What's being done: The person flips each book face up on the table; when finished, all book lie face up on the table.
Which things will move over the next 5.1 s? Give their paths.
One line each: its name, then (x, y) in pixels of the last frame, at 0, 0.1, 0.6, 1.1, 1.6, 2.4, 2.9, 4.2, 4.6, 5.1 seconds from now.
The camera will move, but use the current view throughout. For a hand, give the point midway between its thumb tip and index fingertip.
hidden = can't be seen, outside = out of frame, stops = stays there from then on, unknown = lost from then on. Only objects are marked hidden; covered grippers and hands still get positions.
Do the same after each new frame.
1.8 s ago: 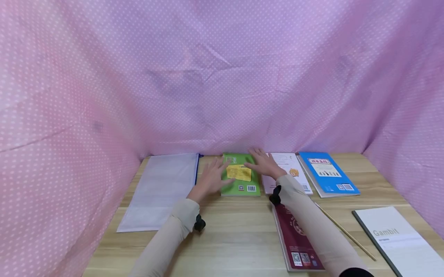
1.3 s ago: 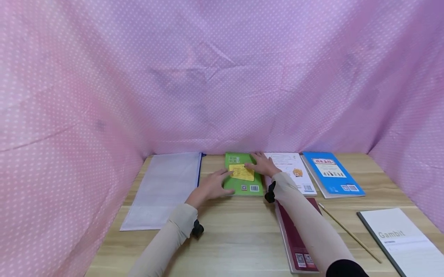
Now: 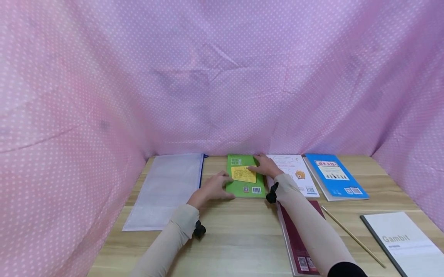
green book: (246, 175) (246, 176) (246, 175) (245, 173) (245, 171) (250, 172) (250, 171) (240, 170) (234, 169) (230, 169)
left hand: (233, 190) (233, 190) (233, 191) (232, 190) (233, 190) (240, 192) (240, 192) (239, 171) (232, 163) (225, 164)
right hand: (249, 162) (249, 162) (254, 157) (257, 150) (257, 149) (260, 154) (260, 156) (243, 154) (233, 156) (228, 161)

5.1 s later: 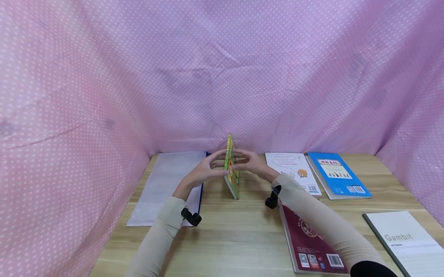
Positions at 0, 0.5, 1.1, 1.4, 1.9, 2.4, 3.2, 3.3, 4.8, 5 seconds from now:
green book: (232, 167) (227, 168) (224, 169) (225, 169) (229, 173) (235, 175) stops
left hand: (227, 162) (219, 164) (211, 167) (209, 169) (212, 177) (215, 183) (218, 186) (218, 186) (243, 174) (252, 175)
right hand: (230, 159) (228, 162) (227, 165) (229, 166) (236, 170) (241, 171) (246, 172) (245, 171) (256, 157) (266, 152)

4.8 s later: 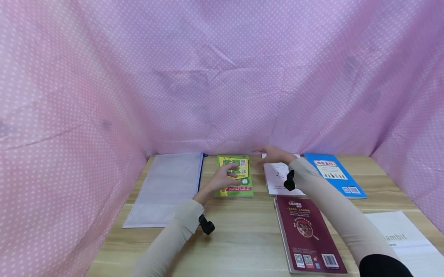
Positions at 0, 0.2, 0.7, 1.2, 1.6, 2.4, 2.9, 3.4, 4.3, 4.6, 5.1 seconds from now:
left hand: (239, 175) (249, 176) (264, 183) (268, 188) (269, 188) (269, 188) (267, 188) (265, 189) stops
right hand: (253, 158) (263, 153) (283, 150) (300, 150) (302, 157) (300, 160) (298, 161) (296, 161) stops

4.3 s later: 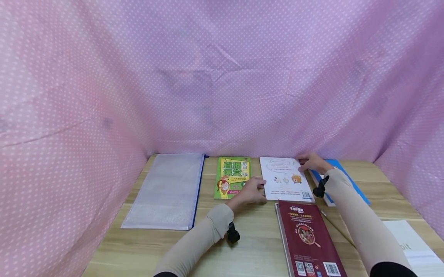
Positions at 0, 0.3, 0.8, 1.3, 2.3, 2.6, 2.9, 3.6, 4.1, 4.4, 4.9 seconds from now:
white book with orange cartoon cat: (285, 179) (284, 179) (284, 179) (284, 177) (286, 172) (286, 171) (286, 170) (280, 168) (276, 166) (272, 167) (262, 168)
left hand: (267, 193) (266, 194) (265, 194) (265, 193) (264, 195) (264, 195) (265, 195) (266, 193) (271, 182) (270, 168) (256, 154)
right hand: (298, 164) (296, 164) (296, 163) (296, 157) (301, 152) (301, 152) (298, 151) (288, 146) (281, 147) (276, 150) (262, 159)

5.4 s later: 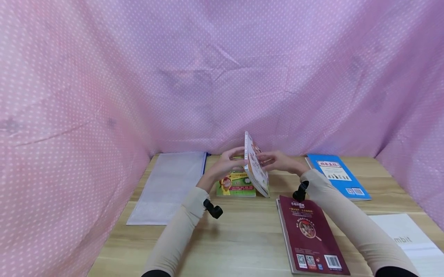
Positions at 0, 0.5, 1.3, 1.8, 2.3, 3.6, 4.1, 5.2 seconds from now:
white book with orange cartoon cat: (255, 165) (254, 167) (253, 168) (257, 169) (266, 170) (278, 173) stops
left hand: (246, 155) (241, 158) (237, 165) (239, 170) (249, 173) (261, 180) (261, 181) (260, 185)
right hand: (259, 163) (263, 170) (264, 173) (269, 174) (278, 174) (292, 173) stops

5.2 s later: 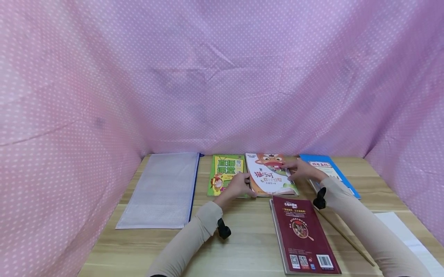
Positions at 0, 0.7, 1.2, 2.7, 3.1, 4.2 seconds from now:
left hand: (254, 186) (255, 192) (255, 192) (292, 173) (305, 178) (314, 184)
right hand: (283, 174) (282, 174) (283, 174) (310, 162) (326, 164) (328, 171)

